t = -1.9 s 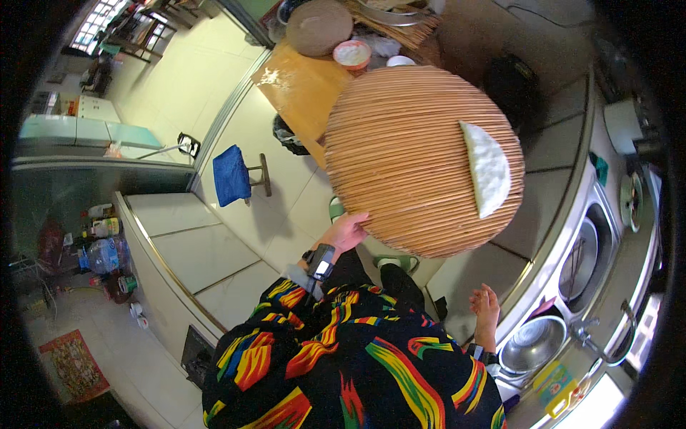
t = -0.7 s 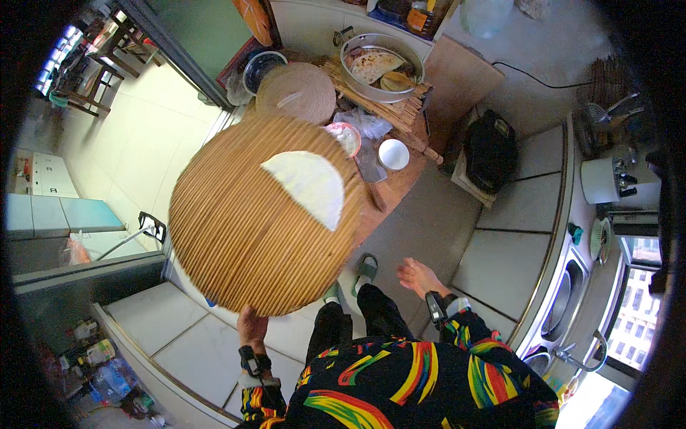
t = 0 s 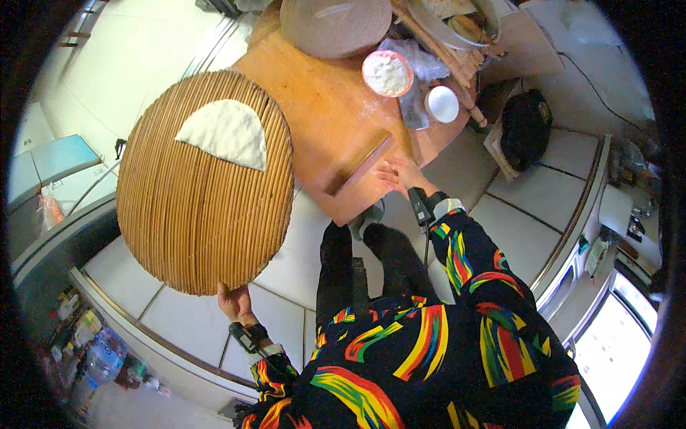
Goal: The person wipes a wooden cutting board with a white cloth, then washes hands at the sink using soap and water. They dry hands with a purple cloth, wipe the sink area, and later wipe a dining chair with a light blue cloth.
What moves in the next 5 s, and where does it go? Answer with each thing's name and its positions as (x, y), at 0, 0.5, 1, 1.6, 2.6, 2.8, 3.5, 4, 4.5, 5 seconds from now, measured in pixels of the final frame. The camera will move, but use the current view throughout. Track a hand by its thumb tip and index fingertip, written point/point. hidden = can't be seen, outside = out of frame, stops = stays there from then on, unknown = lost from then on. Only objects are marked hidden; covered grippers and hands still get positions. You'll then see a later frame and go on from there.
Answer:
round bamboo tray with folded dough: (205, 182) (256, 178) (283, 164) (291, 167) (369, 220) (369, 220) (369, 220) hidden hidden hidden
pink bowl of flour: (387, 74) (387, 74) (372, 74) (351, 72) (365, 61) (365, 61) (365, 61) (365, 61) hidden hidden
short wooden rolling pin: (359, 163) (372, 150) (382, 153) (382, 153) (382, 153) (382, 153) hidden hidden hidden hidden
chrome faucet lever: (540, 347) (540, 347) (540, 347) (540, 347) (540, 347) (540, 347) (540, 347) (540, 347) (545, 331) (542, 326)
left hand: (216, 284)/(218, 267) (245, 279)/(245, 264) (254, 254)/(256, 244) (270, 248)/(278, 245) (407, 220)/(433, 220) (387, 250)/(407, 248) (540, 203)/(544, 226) (570, 278)/(559, 288) (565, 296)/(557, 305) (559, 301)/(555, 314)
right hand: (391, 160)/(384, 158) (398, 140)/(393, 141) (390, 85)/(388, 85) (379, 94)/(376, 98) (536, 261)/(535, 260) (537, 288)/(535, 291) (531, 326)/(533, 319) (536, 342)/(536, 337) (547, 324)/(549, 326) (544, 323)/(542, 321)

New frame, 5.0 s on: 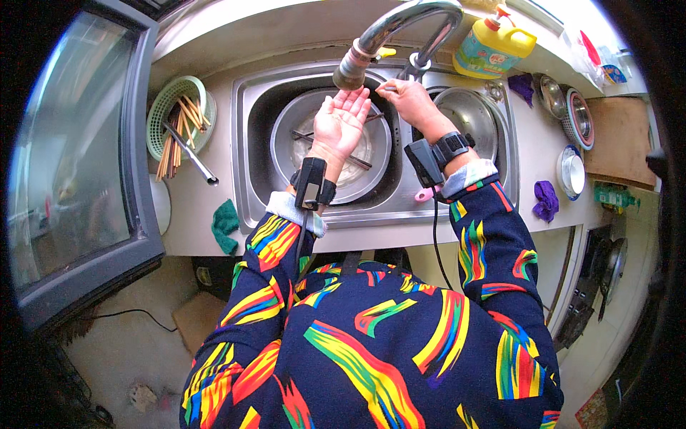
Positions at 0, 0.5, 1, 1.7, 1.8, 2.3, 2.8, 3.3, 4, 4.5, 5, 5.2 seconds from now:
left hand: (326, 96)/(351, 86) (331, 79)/(351, 71) (325, 92)/(349, 83) (330, 104)/(343, 99) (334, 109)/(346, 101) (328, 97)/(342, 101) (300, 92)/(354, 91) (327, 100)/(350, 111) (353, 122)/(350, 131) (320, 85)/(340, 83) (329, 93)/(324, 83) (296, 88)/(329, 77)
right hand: (382, 92)/(382, 90) (378, 96)/(377, 94) (326, 98)/(328, 86) (316, 105)/(320, 98) (326, 98)/(328, 91) (311, 110)/(305, 106) (334, 85)/(315, 81) (320, 91)/(319, 87) (313, 112)/(312, 125) (350, 103)/(312, 106) (356, 90)/(322, 84) (337, 78)/(312, 70)

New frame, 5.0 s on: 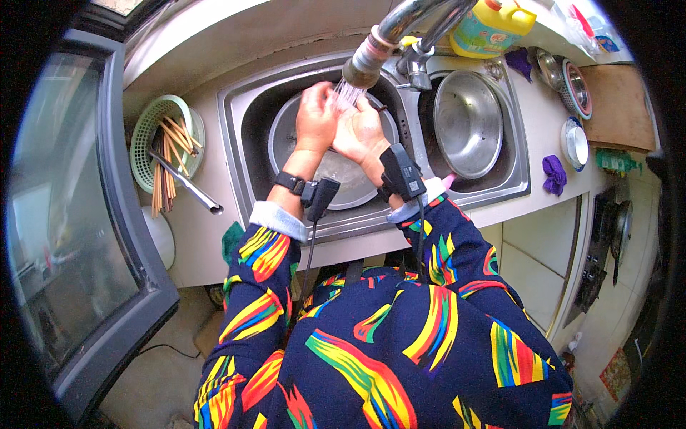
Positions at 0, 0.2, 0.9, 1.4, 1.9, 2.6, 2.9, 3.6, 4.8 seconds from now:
left hand: (333, 96)/(325, 85) (300, 94)/(332, 78) (307, 104)/(334, 107) (433, 115)/(426, 95) (472, 3)/outside (480, 9)/outside (459, 102)/(458, 107) (365, 108)/(395, 99) (384, 140)/(370, 114)
right hand: (362, 89)/(325, 87) (342, 78)/(313, 73) (310, 120)/(306, 112) (476, 54)/(463, 52) (486, 4)/outside (496, 18)/(488, 14) (473, 63)/(465, 65) (396, 120)/(381, 107) (347, 126)/(344, 130)

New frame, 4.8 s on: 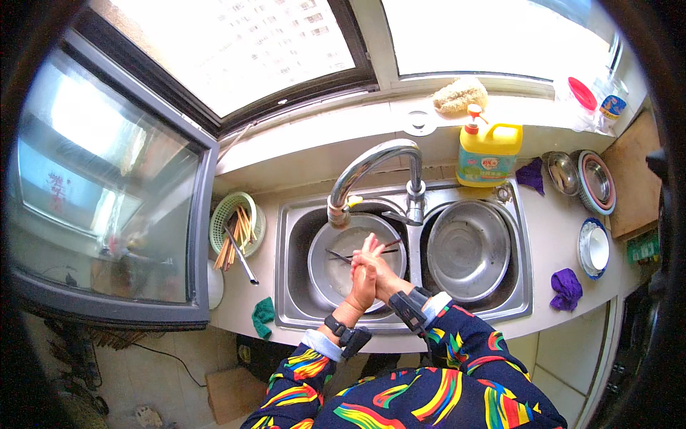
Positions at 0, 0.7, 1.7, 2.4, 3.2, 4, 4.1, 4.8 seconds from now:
left hand: (372, 266)/(376, 245) (350, 237)/(362, 241) (359, 274)/(366, 264) (373, 297)/(375, 292) (381, 299)/(381, 293) (318, 253)/(351, 242) (316, 254)/(349, 241) (320, 247)/(342, 250)
right hand: (357, 251)/(357, 254) (349, 255)/(340, 245) (328, 292)/(326, 289) (331, 295)/(341, 295) (332, 305)/(338, 303) (323, 250)/(315, 238) (324, 244)/(315, 235) (328, 263)/(324, 258)

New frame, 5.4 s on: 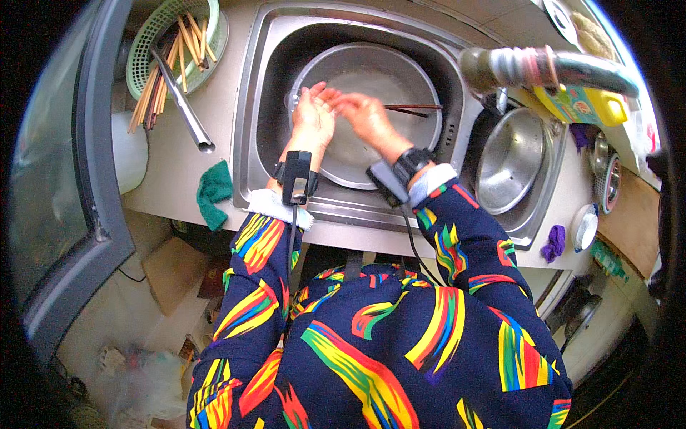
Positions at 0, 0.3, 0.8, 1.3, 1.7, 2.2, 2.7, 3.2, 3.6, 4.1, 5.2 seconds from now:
left hand: (302, 88)/(325, 85) (298, 99)/(324, 96) (337, 97)/(362, 96) (367, 157)/(374, 159) (375, 175)/(380, 176) (388, 163)/(393, 164) (386, 136)/(394, 139) (334, 88)/(353, 88) (329, 74)/(393, 78) (355, 92)/(396, 100) (335, 76)/(353, 83)
right hand: (342, 104)/(337, 102) (363, 88)/(362, 95) (329, 150)/(325, 147) (324, 173)/(330, 174) (317, 170)/(326, 181) (355, 199)/(339, 180) (369, 144)/(372, 140) (379, 89)/(367, 89) (375, 65)/(354, 63) (340, 74)/(337, 64) (384, 119)/(358, 130)

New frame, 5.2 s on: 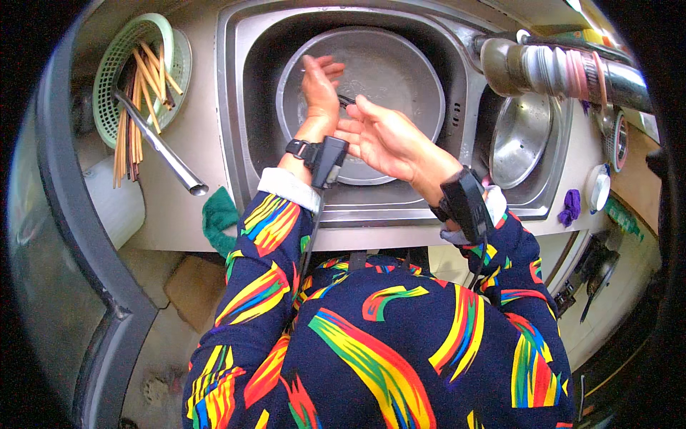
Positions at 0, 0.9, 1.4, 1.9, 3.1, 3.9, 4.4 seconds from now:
left hand: (306, 56)/(329, 58) (322, 67)/(359, 54) (322, 80)/(355, 74) (306, 81)/(337, 71) (306, 67)/(331, 64) (338, 72)/(374, 79) (286, 74)/(337, 58)
right hand: (361, 97)/(338, 109) (361, 81)/(338, 79) (358, 69)/(358, 71) (341, 90)/(330, 98) (385, 56)/(379, 63) (313, 66)/(301, 55) (369, 47)/(365, 40)

